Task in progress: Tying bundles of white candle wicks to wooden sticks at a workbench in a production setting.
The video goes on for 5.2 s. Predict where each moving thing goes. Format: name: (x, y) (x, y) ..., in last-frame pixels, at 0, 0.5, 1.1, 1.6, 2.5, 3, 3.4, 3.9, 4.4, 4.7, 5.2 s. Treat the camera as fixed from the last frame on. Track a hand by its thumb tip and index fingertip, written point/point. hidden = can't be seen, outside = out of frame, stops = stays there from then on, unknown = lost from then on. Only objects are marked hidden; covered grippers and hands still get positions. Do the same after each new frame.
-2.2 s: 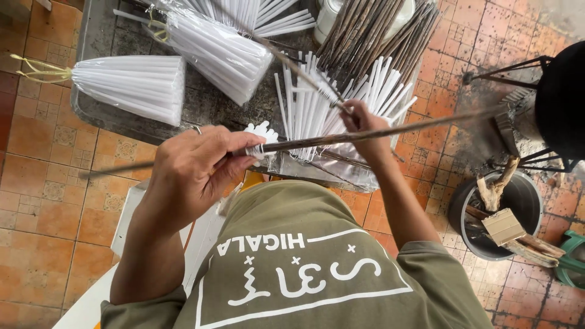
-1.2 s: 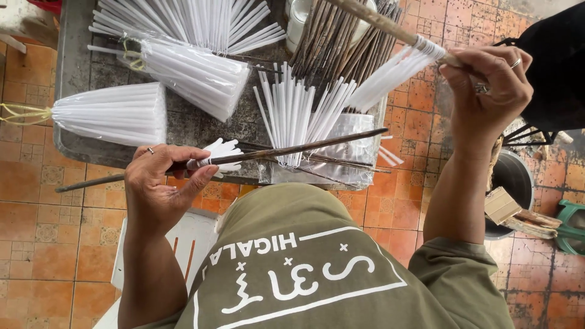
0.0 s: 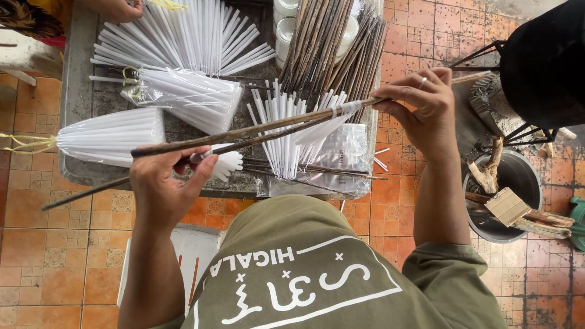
dark stick strung with white candles: (219, 155) (288, 143) (299, 157) (281, 149) (282, 121) (278, 140) (280, 131) stops
light brown wooden candle stick: (324, 113) (239, 142) (340, 150) (379, 32) hidden hidden hidden hidden hidden hidden hidden
thin stick with a few white candles: (380, 160) (380, 160) (380, 160) (380, 160) (380, 160) (380, 160) (380, 160) (380, 160) (365, 166) (378, 166) (494, 231)
left hand: (212, 153)/(204, 152) (271, 160)/(268, 150) (300, 165)/(284, 174) (296, 143)/(266, 158) (302, 134)/(299, 129) (283, 179)/(288, 173) (358, 212)/(362, 215) (366, 204)/(367, 205) (360, 179)/(356, 178) (368, 182)/(366, 183) (465, 252)/(460, 257)
right hand: (372, 101)/(374, 92) (316, 137)/(313, 132) (379, 142)/(378, 135) (374, 66)/(376, 68) (340, 155)/(342, 154) (322, 216)/(322, 211) (397, 266)/(394, 264) (378, 225)/(378, 224) (354, 202)/(355, 201) (360, 212)/(361, 211) (465, 242)/(476, 233)

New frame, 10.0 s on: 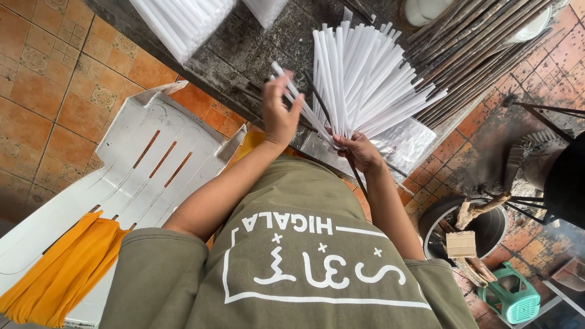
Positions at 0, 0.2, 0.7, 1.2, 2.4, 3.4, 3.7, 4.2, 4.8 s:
left hand: (303, 96)/(291, 78) (324, 101)/(325, 86) (329, 108)/(324, 97) (327, 105)/(319, 101) (291, 77)/(312, 84) (247, 76)/(252, 80) (196, 99)/(197, 78) (309, 98)/(298, 89) (304, 77)/(305, 80)
right hand: (331, 136)/(333, 136) (330, 134)/(331, 134) (329, 128)/(332, 129) (331, 127)/(337, 133) (329, 132)/(332, 130) (329, 137)/(330, 132) (328, 138)/(328, 132) (315, 138)/(319, 134) (332, 125)/(327, 130)

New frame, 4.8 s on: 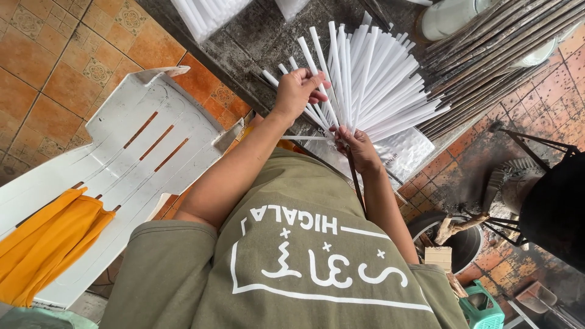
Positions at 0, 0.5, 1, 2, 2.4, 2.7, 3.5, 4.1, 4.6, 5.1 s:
thin stick with a few white candles: (338, 114) (342, 107) (340, 107) (343, 108) (343, 108) (344, 110) (343, 111) (348, 106) (340, 101) (339, 99)
left hand: (323, 74)/(323, 78) (293, 47)/(295, 34) (324, 74)/(328, 63) (324, 65)/(335, 65) (318, 58)/(336, 67) (326, 67)/(335, 67) (205, 73)/(210, 85) (308, 114)/(325, 92) (372, 98)/(394, 72) (358, 97)/(375, 73)
right hand: (341, 126)/(335, 130) (346, 122)/(335, 122) (342, 123)/(332, 123) (345, 124)/(335, 122) (345, 124)/(335, 124) (345, 126)/(336, 125) (346, 122)/(339, 125) (354, 120)/(343, 124) (349, 117)/(341, 124) (348, 120)/(341, 128)

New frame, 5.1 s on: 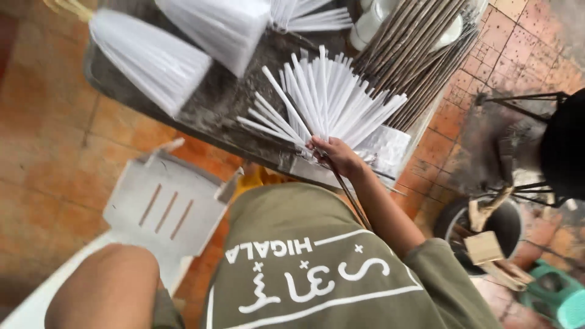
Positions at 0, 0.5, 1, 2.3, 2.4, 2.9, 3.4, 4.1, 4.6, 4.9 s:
thin stick with a few white candles: (303, 126) (301, 136) (298, 135) (302, 134) (304, 132) (309, 136) (304, 138) stops
left hand: (272, 118)/(278, 98) (275, 128)/(274, 132) (279, 130)/(285, 125) (284, 136)/(283, 140) (287, 136)/(282, 140) (282, 129)/(281, 124) (262, 122)/(258, 114) (255, 125)/(250, 112) (254, 122)/(252, 114) (209, 118)/(220, 117)
right hand: (316, 140)/(315, 149) (307, 148)/(308, 156) (298, 149)/(299, 149) (309, 145)/(309, 148) (308, 145)/(309, 149) (312, 146)/(312, 148) stops

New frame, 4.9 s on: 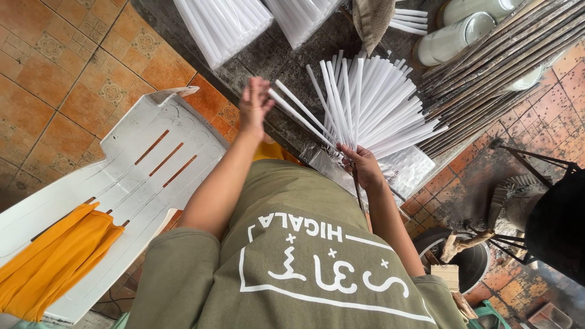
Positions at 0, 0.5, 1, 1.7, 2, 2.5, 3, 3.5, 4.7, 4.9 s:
thin stick with a few white candles: (337, 132) (337, 131) (338, 130) (338, 131) (342, 130) (341, 129) (349, 124) (354, 127) (338, 130) (341, 126)
grey-brown cloth rag: (372, 22) (372, 22) (372, 22) (372, 22) (372, 22) (348, 24) (293, 85) (304, 94) (279, 47) (280, 50)
left hand: (250, 78)/(259, 79) (303, 100)/(292, 97) (310, 92)/(310, 87) (270, 75)/(278, 79) (348, 37)/(340, 29) (320, 12)/outside (331, 124)/(323, 119) (339, 130)/(335, 123) (270, 32)/(268, 32) (269, 30)/(274, 40)

